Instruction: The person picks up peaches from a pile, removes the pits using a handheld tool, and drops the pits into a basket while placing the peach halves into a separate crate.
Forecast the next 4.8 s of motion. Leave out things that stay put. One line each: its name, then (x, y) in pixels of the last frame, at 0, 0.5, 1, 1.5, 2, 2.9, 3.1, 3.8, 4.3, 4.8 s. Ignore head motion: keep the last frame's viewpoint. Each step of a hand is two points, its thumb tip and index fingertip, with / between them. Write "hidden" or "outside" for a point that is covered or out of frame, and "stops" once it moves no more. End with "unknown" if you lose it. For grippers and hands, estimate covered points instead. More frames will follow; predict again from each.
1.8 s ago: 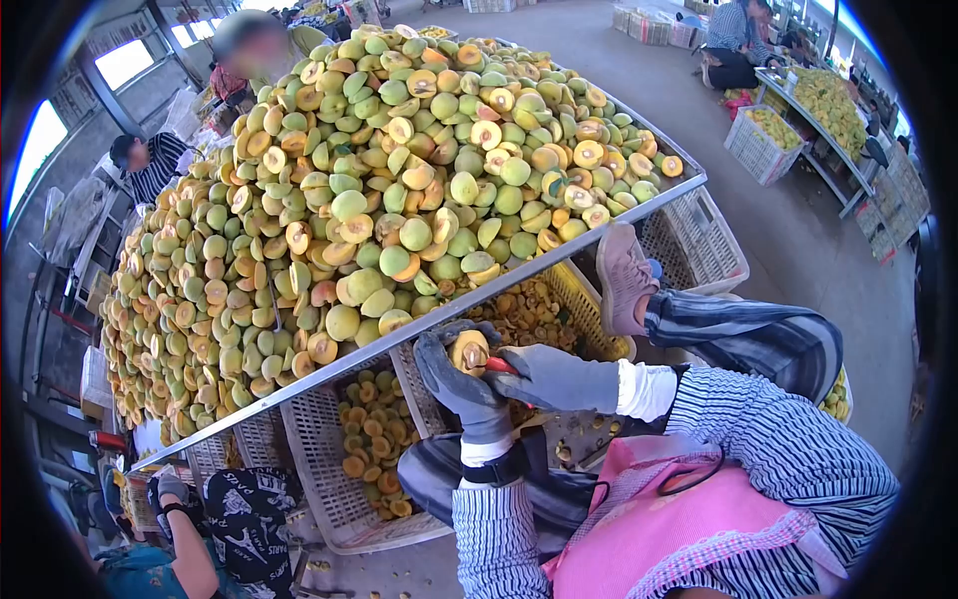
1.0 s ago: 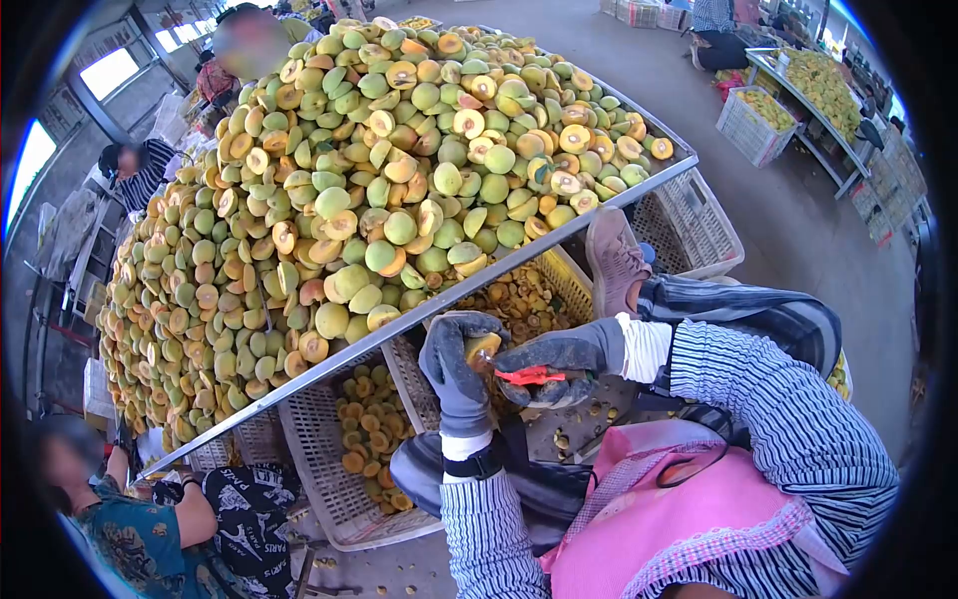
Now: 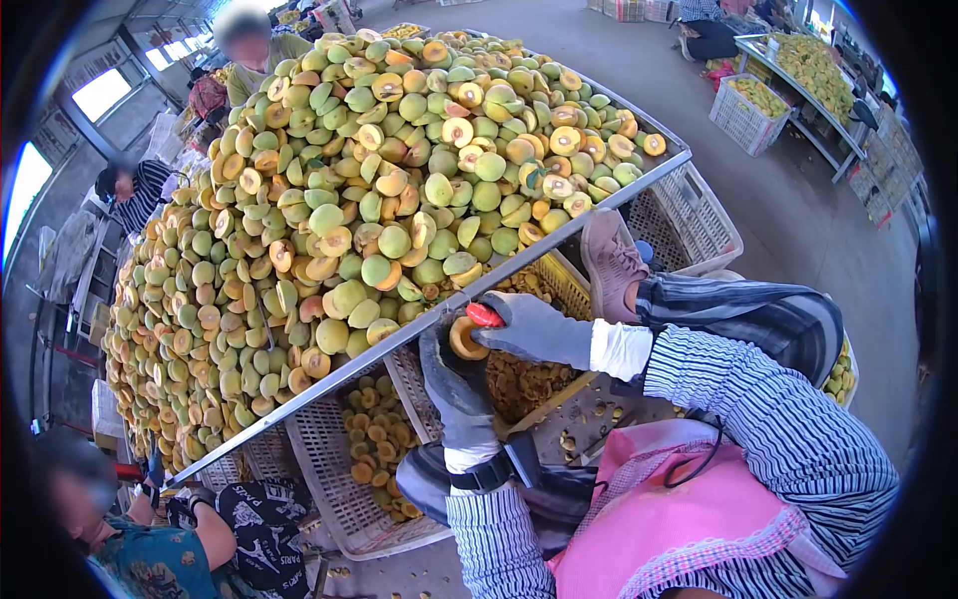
red-handled pitting tool: (482, 314) (496, 314) (518, 352) (485, 256) (470, 228) (456, 339) (457, 352) (470, 381) (496, 386) (470, 366)
peach half: (467, 338) (457, 332) (494, 384) (369, 442) hidden hidden hidden hidden hidden hidden
peach half: hidden hidden hidden hidden (464, 253) (425, 341) (429, 343) (425, 350) (455, 353) (437, 352)
left hand: (483, 336)/(456, 318) (445, 339)/(427, 310) (487, 373)/(492, 362) (398, 432)/(331, 424) (415, 313)/(430, 300) (424, 333)/(419, 323) (396, 339)/(420, 331) (376, 344)/(411, 330) (421, 340)/(452, 336) (381, 360)/(413, 324)
right hand: (469, 334)/(473, 304) (489, 331)/(494, 336) (528, 366)/(520, 334) (487, 278)/(497, 253) (462, 253)/(472, 235) (452, 361)/(464, 329) (454, 371)/(470, 343) (444, 370)/(480, 389) (479, 362)/(493, 403) (461, 390)/(503, 378)

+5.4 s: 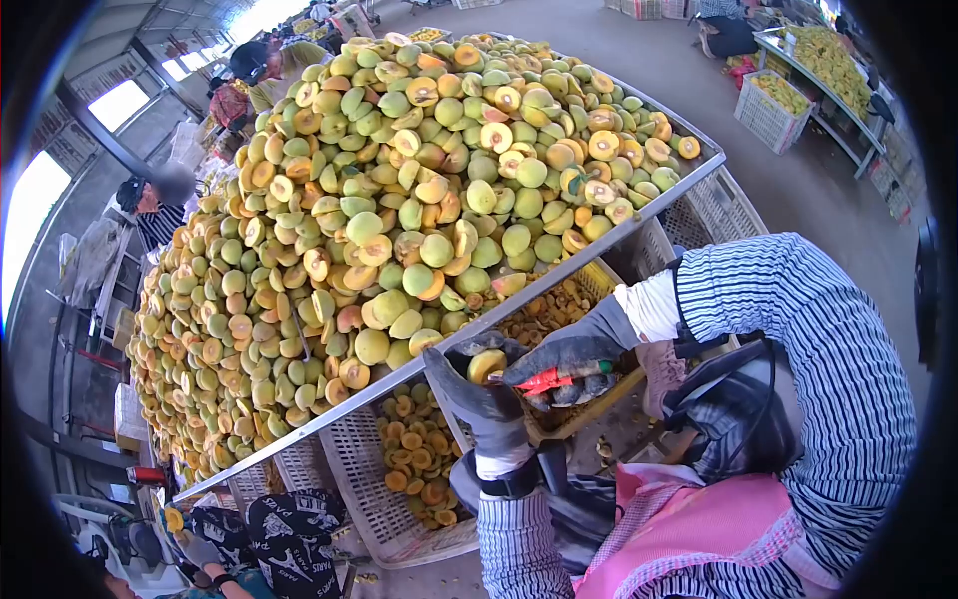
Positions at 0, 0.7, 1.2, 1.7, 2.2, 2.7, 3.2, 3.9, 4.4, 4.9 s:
red-handled pitting tool: (539, 382) (536, 301) (561, 339) (590, 300) (574, 348) (535, 270) (478, 283) (499, 358) (509, 359) (516, 352)
peach half: (486, 367) (512, 326) (550, 367) (591, 368) (569, 376) (507, 403) hidden hidden hidden hidden
peach half: (509, 283) (509, 283) (509, 283) (509, 283) (509, 283) (509, 283) (466, 300) (463, 363) (479, 361) (487, 357)
left hand: (471, 368)/(451, 344) (526, 335)/(514, 314) (546, 364)/(550, 355) (594, 365)/(598, 360) (566, 373)/(570, 366) (505, 406)/(496, 391) (449, 349)/(456, 326) (423, 357)/(454, 331) (461, 349)/(445, 339) (466, 336)/(446, 321)
right hand: (507, 384)/(547, 404) (529, 327)/(534, 324) (577, 345)/(563, 324) (605, 311)/(597, 292) (588, 351)/(576, 333) (548, 283)/(546, 262) (475, 307)/(478, 277) (500, 381)/(495, 342) (513, 379)/(524, 355) (509, 372)/(548, 370)

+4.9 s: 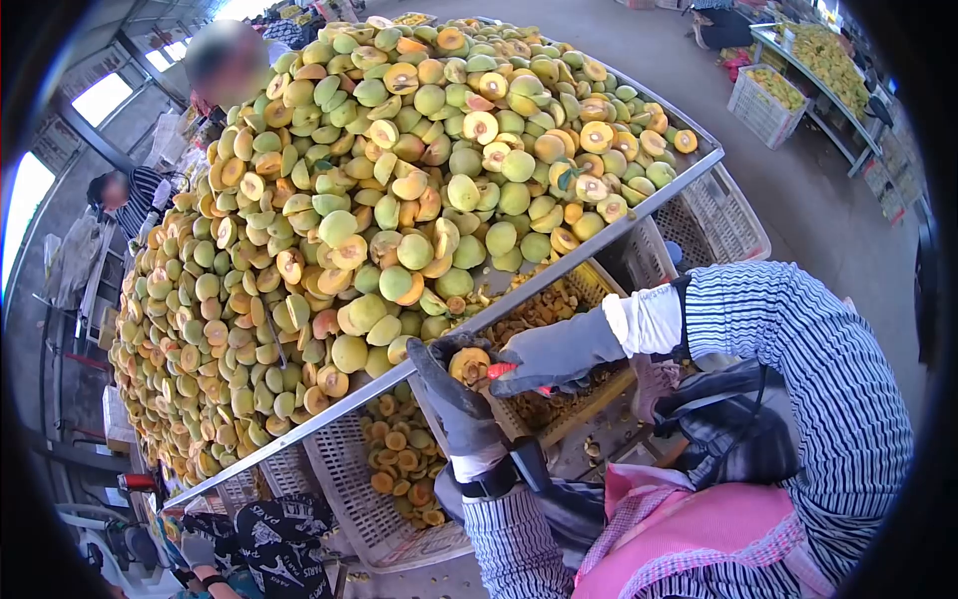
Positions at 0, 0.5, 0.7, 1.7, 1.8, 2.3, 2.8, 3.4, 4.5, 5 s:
red-handled pitting tool: (501, 370) (533, 392) (522, 376) (505, 350) (515, 352) (441, 250) (450, 338) (473, 373) (494, 374) (508, 373)
peach half: (470, 368) (480, 380) (490, 373) (488, 383) (491, 385) hidden hidden hidden hidden hidden
peach half: hidden hidden hidden hidden hidden hidden (421, 347) (435, 376) (467, 368) (475, 372)
left hand: (446, 351)/(425, 331) (483, 370)/(435, 334) (472, 356)/(452, 328) (466, 365)/(459, 343) (448, 372)/(454, 344) (331, 463)/(322, 438) (428, 347)/(410, 326) (391, 369)/(418, 346) (423, 366)/(443, 340) (463, 370)/(427, 345)
right hand: (494, 393)/(536, 387) (501, 388)/(535, 420) (525, 398)/(551, 393) (520, 353)/(519, 326) (531, 365)/(530, 335) (463, 248)/(448, 235) (452, 368)/(437, 321) (471, 396)/(475, 366) (487, 393)/(523, 403) (498, 389)/(536, 406)

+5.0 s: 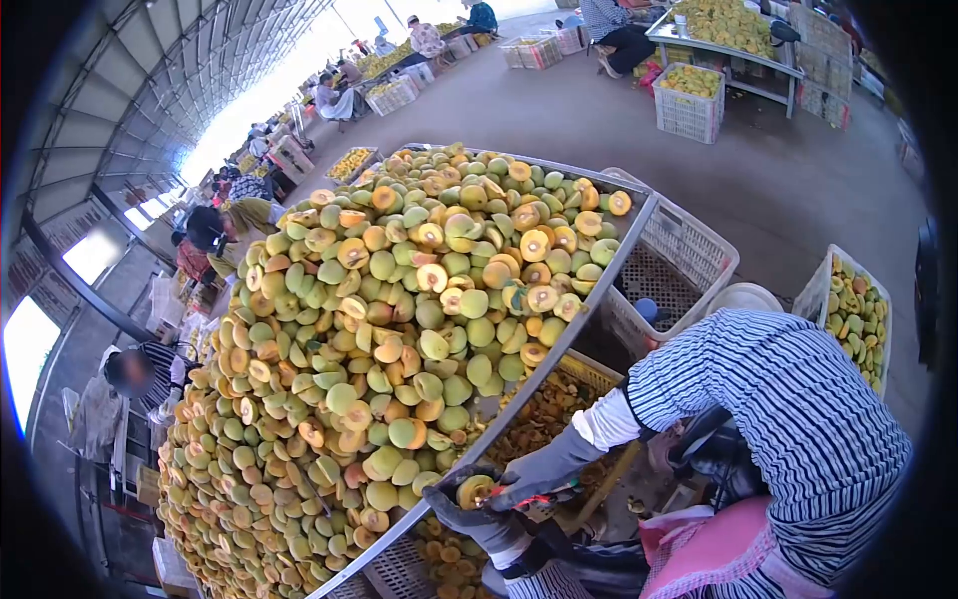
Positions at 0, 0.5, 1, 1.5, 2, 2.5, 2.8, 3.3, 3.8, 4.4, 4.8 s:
red-handled pitting tool: (500, 490) (521, 481) (491, 447) (478, 395) (419, 348) (464, 480) (467, 492) (480, 489) (500, 489) (515, 484) (506, 443)
peach half: (477, 493) (485, 484) (479, 473) (485, 490) hidden hidden hidden hidden hidden hidden hidden
peach half: hidden hidden hidden hidden hidden (433, 497) (445, 499) (457, 494) (471, 495) (479, 480) (486, 473)
left hand: (465, 495)/(435, 481) (494, 481)/(433, 475) (447, 477)/(440, 463) (479, 480)/(453, 466) (404, 530)/(380, 521) (422, 492)/(417, 479) (431, 496)/(425, 485) (443, 492)/(434, 482) (438, 495)/(438, 476) (431, 480)/(448, 457) (446, 478)/(455, 460)
right hand: (493, 504)/(532, 507) (524, 500)/(558, 484) (505, 453)/(493, 427) (497, 391)/(482, 376) (429, 369)/(415, 336) (468, 499)/(468, 469) (472, 511)/(477, 483) (474, 512)/(488, 491) (494, 505)/(529, 496) (514, 491)/(546, 496) (518, 454)/(505, 430)

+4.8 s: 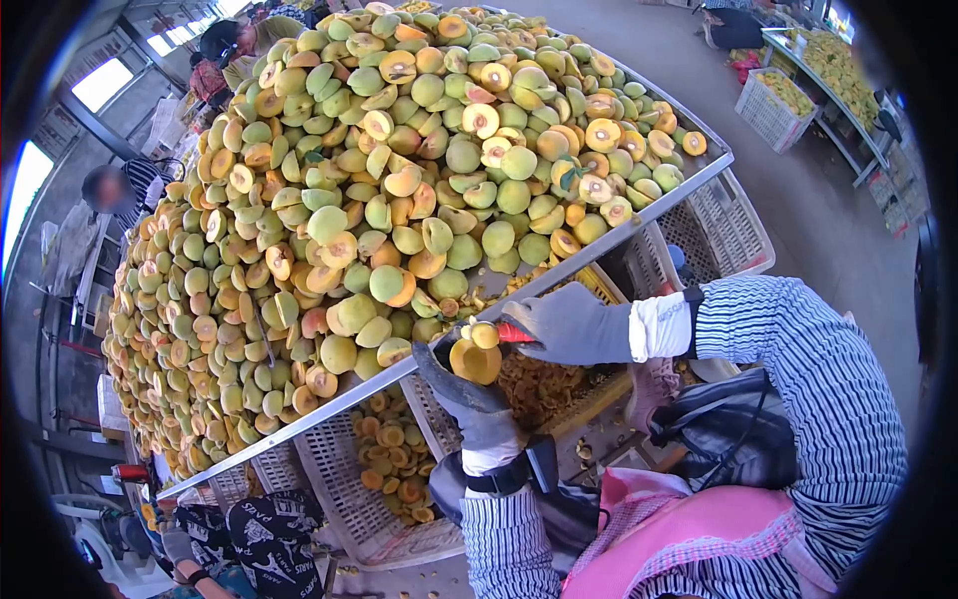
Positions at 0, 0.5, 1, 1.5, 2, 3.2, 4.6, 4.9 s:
red-handled pitting tool: (512, 332) (505, 345) (532, 343) (490, 239) (501, 338) (528, 312) (485, 327) (516, 308)
peach half: (474, 361) (479, 375) (496, 405) hidden hidden hidden hidden hidden
peach half: hidden hidden hidden hidden (457, 334) (474, 334) (457, 353) (480, 351)
left hand: (426, 354)/(442, 334) (443, 352)/(461, 339) (474, 377)/(461, 347) (385, 379)/(369, 364) (465, 338)/(427, 324) (434, 340)/(457, 317) (452, 356)/(436, 341) (475, 352)/(456, 334)
right hand: (521, 350)/(517, 316) (525, 350)/(516, 324) (550, 363)/(546, 333) (510, 247)/(488, 225) (502, 361)/(510, 321) (525, 341)/(522, 303) (498, 331)/(492, 307) (532, 319)/(509, 284)

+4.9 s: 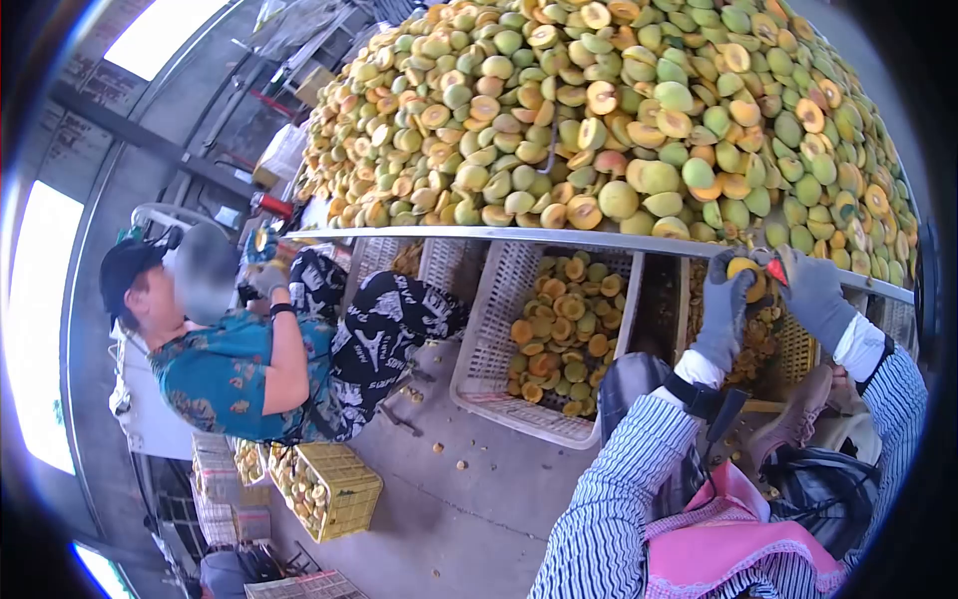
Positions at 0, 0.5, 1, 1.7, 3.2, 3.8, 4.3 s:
red-handled pitting tool: (777, 270) (796, 303) (766, 162) (770, 180) (734, 278) (763, 319) (772, 288)
peach half: (747, 277) (660, 289) hidden hidden hidden hidden hidden
peach half: hidden hidden hidden hidden (718, 255) (730, 270) (746, 272)
left hand: (747, 274)/(736, 251) (666, 294)/(651, 263) (746, 235)/(743, 222) (734, 232)/(722, 215) (719, 244)/(711, 230) (725, 242)/(732, 239) (757, 266)/(735, 222)
right hand: (782, 287)/(784, 247) (799, 328)/(802, 308) (758, 177)/(779, 165) (752, 180)/(760, 195) (726, 288)/(729, 292) (748, 286)/(753, 334) (763, 298)/(785, 326)

